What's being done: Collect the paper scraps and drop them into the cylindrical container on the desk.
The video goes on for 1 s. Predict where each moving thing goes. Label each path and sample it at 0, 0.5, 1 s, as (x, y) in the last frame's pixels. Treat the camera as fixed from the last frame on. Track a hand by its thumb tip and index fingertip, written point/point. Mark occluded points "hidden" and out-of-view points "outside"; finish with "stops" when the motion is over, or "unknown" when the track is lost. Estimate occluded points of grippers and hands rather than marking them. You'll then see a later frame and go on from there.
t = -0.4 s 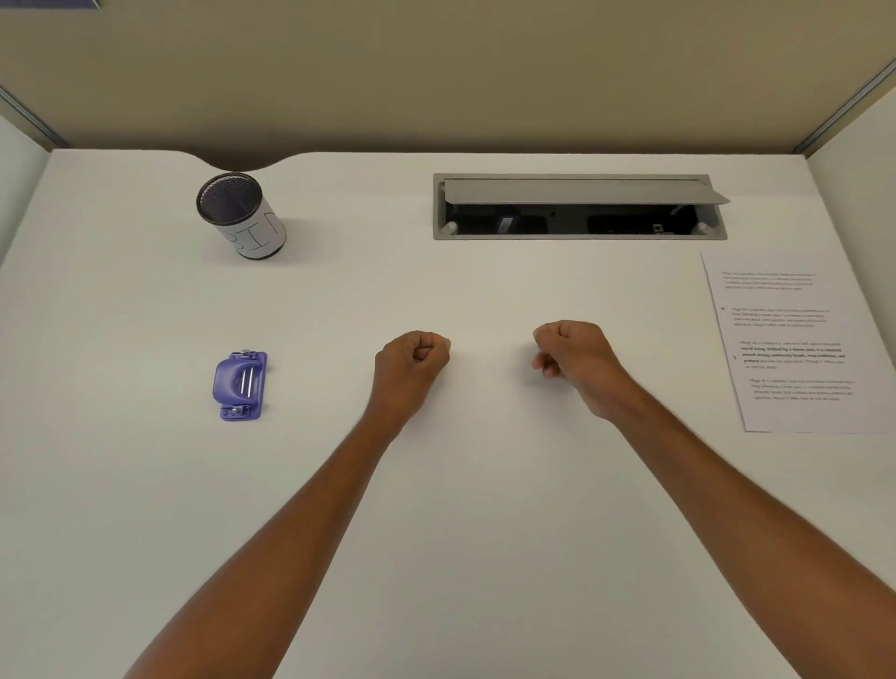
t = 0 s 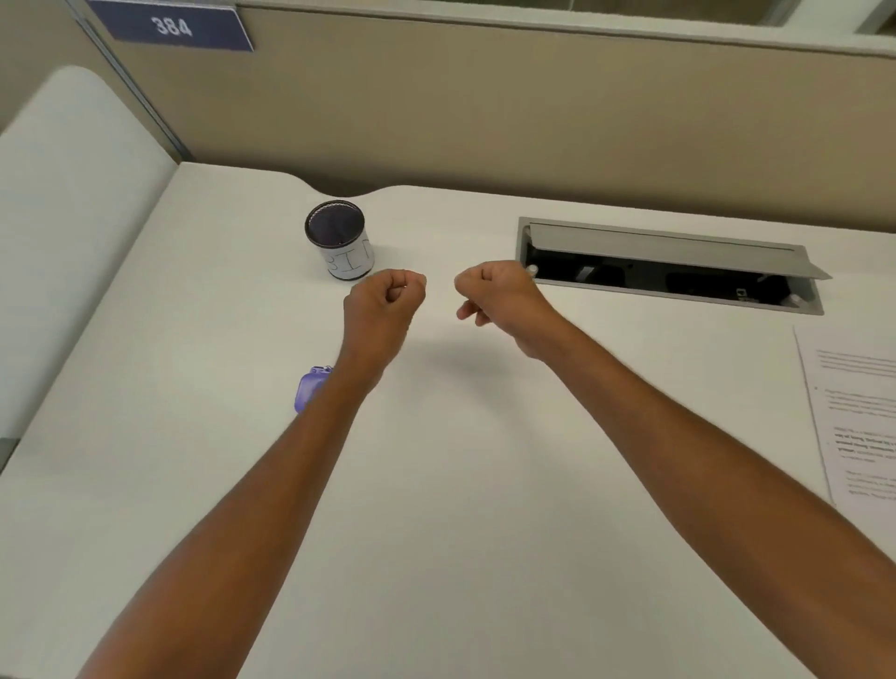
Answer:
left hand: (418, 281)/(413, 306) (307, 215)/(307, 238) (312, 216)/(320, 226)
right hand: (459, 288)/(464, 300) (350, 216)/(365, 207) (346, 213)/(348, 218)

